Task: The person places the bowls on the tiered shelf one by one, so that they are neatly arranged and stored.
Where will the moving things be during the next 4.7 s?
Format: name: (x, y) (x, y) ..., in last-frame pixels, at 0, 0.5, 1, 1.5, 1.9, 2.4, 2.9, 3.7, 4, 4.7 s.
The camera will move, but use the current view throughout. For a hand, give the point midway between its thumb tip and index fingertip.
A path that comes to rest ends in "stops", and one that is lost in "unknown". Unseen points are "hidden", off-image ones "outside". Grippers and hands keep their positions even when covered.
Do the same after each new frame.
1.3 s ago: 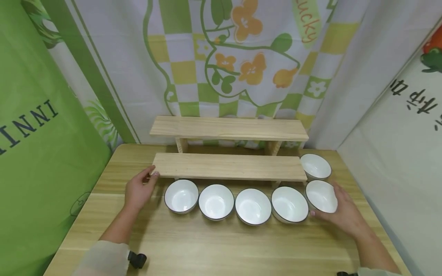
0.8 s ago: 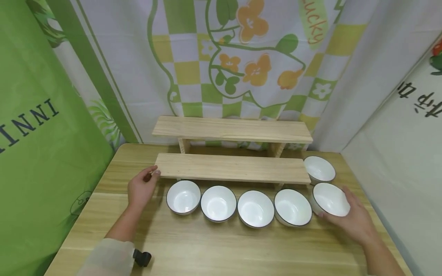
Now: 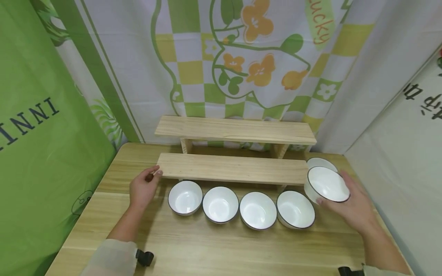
white bowl with dark rim: (327, 186) (313, 174) (298, 166) (285, 159) (276, 154) (266, 149) (256, 143) (237, 136) (229, 132) (212, 128)
right hand: (331, 182) (315, 171) (302, 162) (290, 155) (280, 151) (269, 147) (258, 141) (240, 136) (232, 132) (217, 128)

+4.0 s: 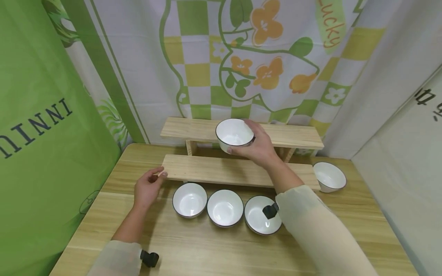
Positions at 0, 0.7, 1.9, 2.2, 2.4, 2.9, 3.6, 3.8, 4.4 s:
white bowl with dark rim: (235, 135) (218, 130) (205, 123) stops
right hand: (238, 135) (223, 130) (212, 122) (212, 121) (214, 121) (227, 124) (244, 130) (249, 132) (262, 137)

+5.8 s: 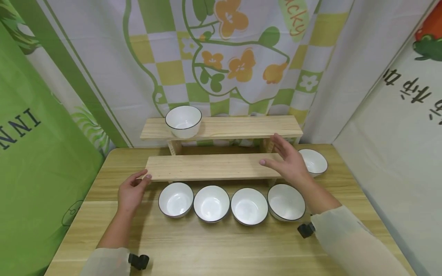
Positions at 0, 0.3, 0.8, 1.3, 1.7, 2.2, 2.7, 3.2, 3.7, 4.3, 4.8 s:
white bowl with dark rim: (313, 163) (313, 163) (313, 163) (313, 163) (313, 163) (313, 163) (311, 163) (311, 162) (310, 162) (313, 162) (322, 161)
right hand: (269, 147) (275, 150) (286, 154) (298, 156) (303, 157) (311, 159) (317, 160) (317, 161) (316, 162) (319, 162) (328, 160)

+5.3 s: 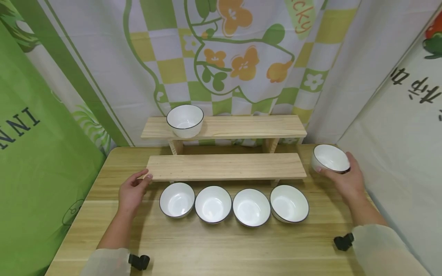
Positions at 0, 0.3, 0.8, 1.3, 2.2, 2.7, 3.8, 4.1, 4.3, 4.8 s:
white bowl with dark rim: (331, 160) (331, 159) (330, 156) (329, 154) (317, 148) (308, 144) (284, 134) (277, 131) (271, 129) (258, 127)
right hand: (335, 159) (336, 158) (335, 155) (334, 152) (323, 146) (313, 141) (289, 132) (281, 129) (276, 127) (264, 125)

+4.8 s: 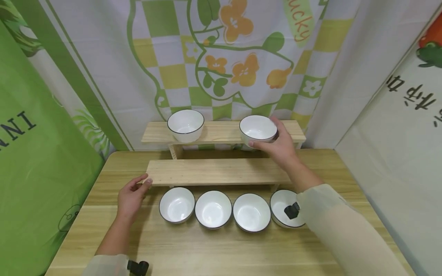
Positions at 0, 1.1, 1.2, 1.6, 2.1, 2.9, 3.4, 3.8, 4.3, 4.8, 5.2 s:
white bowl with dark rim: (258, 131) (236, 126) (235, 125) (230, 123) stops
right hand: (264, 129) (243, 124) (242, 124) (237, 123) (236, 121) (245, 123) (256, 125) (262, 129) (270, 137) (278, 148) (284, 158)

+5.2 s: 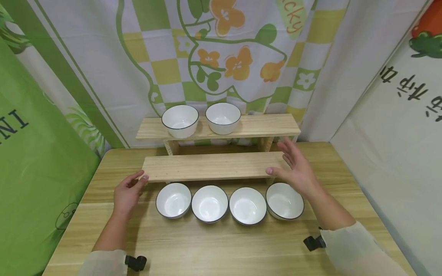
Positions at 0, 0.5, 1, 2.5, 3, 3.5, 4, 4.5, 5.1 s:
white bowl with dark rim: (285, 202) (285, 202) (285, 202) (284, 202) (286, 202) (288, 198) (291, 192) (288, 184) (285, 168)
right hand: (278, 152) (284, 165) (286, 179) (288, 200) (289, 200) (294, 197) (296, 190) (294, 182) (291, 166)

